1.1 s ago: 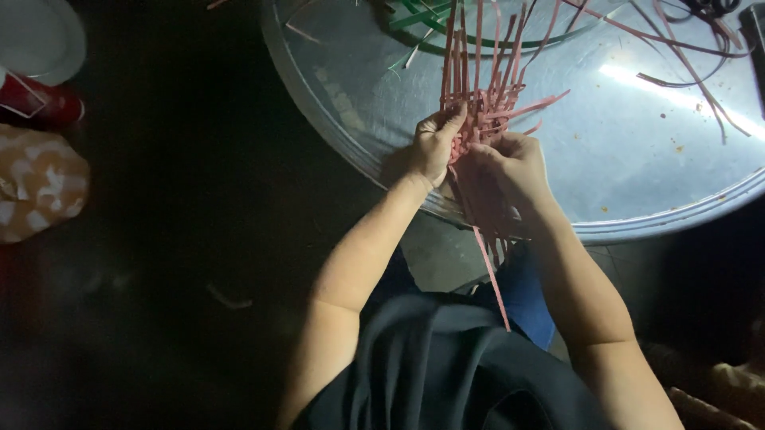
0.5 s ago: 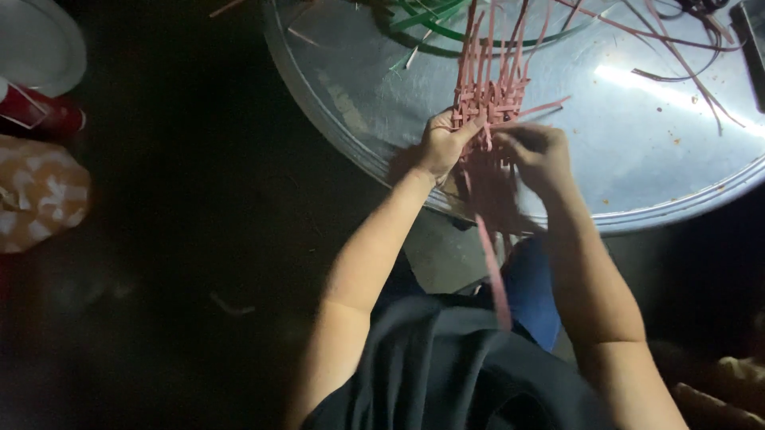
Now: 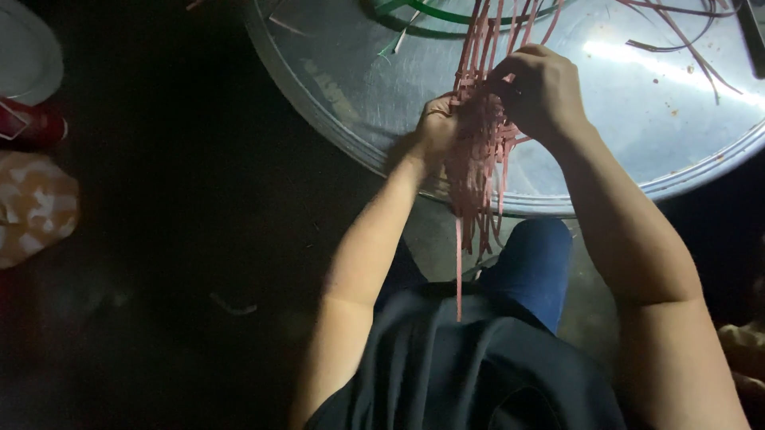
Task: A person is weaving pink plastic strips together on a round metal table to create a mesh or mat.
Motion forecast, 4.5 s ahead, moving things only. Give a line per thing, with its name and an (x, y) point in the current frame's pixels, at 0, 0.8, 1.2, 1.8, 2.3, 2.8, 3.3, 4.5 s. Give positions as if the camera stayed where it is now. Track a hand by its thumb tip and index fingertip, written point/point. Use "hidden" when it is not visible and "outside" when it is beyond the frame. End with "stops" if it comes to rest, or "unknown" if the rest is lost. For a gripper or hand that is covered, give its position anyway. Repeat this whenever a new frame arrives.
pink woven strip mat: (484, 117) (491, 107) (494, 107) (493, 114) (511, 102) (561, 37) (493, 91) (486, 66)
left hand: (481, 103)/(488, 99) (482, 106)/(490, 102) (483, 106)/(487, 104) (462, 128)/(484, 93) (502, 120)/(509, 99) (514, 46)/outside (456, 100)/(477, 108) (486, 112)/(465, 82)

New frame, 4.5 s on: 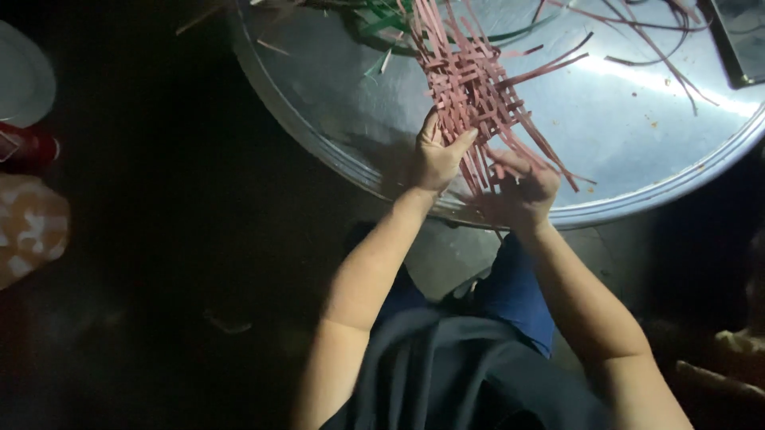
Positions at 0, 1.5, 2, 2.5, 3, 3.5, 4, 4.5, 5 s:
left hand: (476, 134)/(454, 106) (485, 120)/(466, 102) (488, 122)/(469, 104) (479, 116)/(462, 103) (469, 110)/(460, 104) (469, 112)/(463, 109) (469, 115)/(459, 108) (474, 114)/(459, 104) (463, 109)/(449, 134)
right hand: (493, 162)/(492, 158) (477, 140)/(483, 146) (487, 147)/(486, 148) (487, 143)/(486, 147) (485, 136)/(487, 145) (484, 132)/(486, 143) (486, 133)/(485, 143) (486, 123)/(487, 126) (487, 129)/(492, 143)

